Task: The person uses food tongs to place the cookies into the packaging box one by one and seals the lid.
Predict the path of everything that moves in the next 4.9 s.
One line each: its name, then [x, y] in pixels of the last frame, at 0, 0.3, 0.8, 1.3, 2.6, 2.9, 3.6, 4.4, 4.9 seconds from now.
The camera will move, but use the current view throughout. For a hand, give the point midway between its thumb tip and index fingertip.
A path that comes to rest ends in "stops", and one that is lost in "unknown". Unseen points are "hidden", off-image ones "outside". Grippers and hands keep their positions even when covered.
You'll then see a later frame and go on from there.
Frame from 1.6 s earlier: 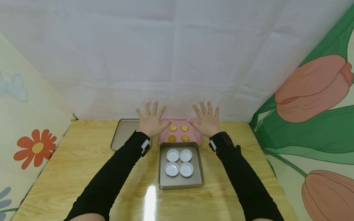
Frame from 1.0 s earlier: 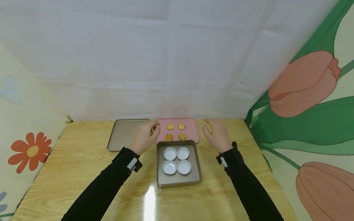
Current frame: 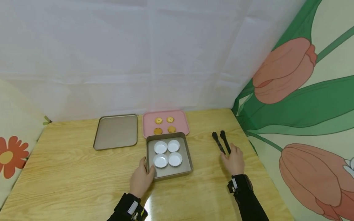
black food tongs: [224, 147] [224, 147] [224, 146] [224, 146] [187, 119] [179, 119] [176, 119] stops
right hand: [223, 149] [223, 150] [222, 151] [223, 153] [189, 124] [181, 123] [177, 123] stops

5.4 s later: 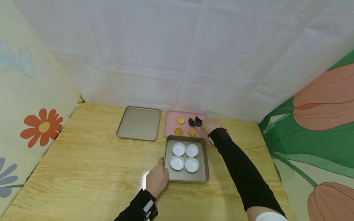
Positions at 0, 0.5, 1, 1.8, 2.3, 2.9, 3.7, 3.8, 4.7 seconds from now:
black food tongs: [199, 124] [203, 122] [206, 140] [203, 154] [203, 154] [209, 136] [202, 133] stops
right hand: [198, 128] [203, 129] [207, 146] [204, 157] [204, 157] [208, 139] [202, 136] stops

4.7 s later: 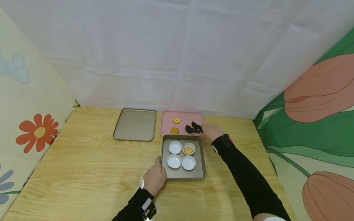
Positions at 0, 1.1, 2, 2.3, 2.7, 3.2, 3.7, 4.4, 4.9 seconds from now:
black food tongs: [197, 130] [203, 150] [202, 166] [202, 166] [202, 166] [199, 150] [189, 117] [184, 120] [184, 120]
golden chocolate chip cookie: [191, 128] [189, 144] [189, 162] [188, 163] stops
right hand: [198, 134] [204, 152] [201, 169] [201, 169] [202, 168] [198, 153] [188, 118] [183, 123] [184, 124]

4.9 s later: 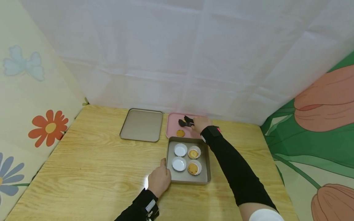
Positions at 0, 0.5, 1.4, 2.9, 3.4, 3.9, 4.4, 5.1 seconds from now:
black food tongs: [190, 123] [190, 123] [198, 124] [193, 152] [193, 151] [195, 138] [193, 126] [189, 132]
small pale yellow cookie: hidden hidden [187, 119] [181, 148] stops
right hand: [190, 127] [190, 126] [196, 126] [191, 153] [191, 152] [193, 141] [191, 129] [189, 135]

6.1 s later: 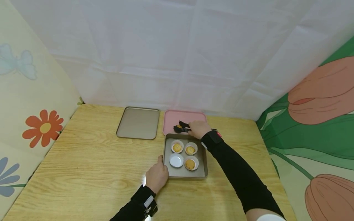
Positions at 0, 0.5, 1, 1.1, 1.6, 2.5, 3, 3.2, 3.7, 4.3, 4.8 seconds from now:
black food tongs: [185, 128] [187, 126] [193, 120] [194, 120] [195, 134] [190, 162] [190, 162] [190, 162] [190, 162] [206, 146] [245, 136]
golden brown round cookie: [179, 126] [180, 124] [183, 116] [183, 114] [179, 128] [177, 158] [177, 159] stops
right hand: [185, 132] [187, 129] [191, 123] [192, 122] [194, 136] [190, 164] [189, 164] [189, 164] [189, 164] [205, 150] [243, 139]

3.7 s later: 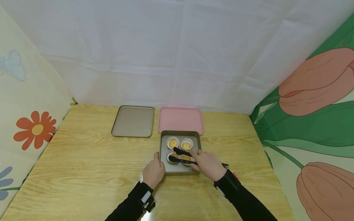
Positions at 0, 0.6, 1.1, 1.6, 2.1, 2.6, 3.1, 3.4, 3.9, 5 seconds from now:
black food tongs: [186, 158] [201, 141] [238, 130] [258, 136] [255, 145] [252, 148] [250, 151] stops
right hand: [185, 159] [200, 145] [237, 133] [257, 138] [256, 148] [251, 153] [250, 155] stops

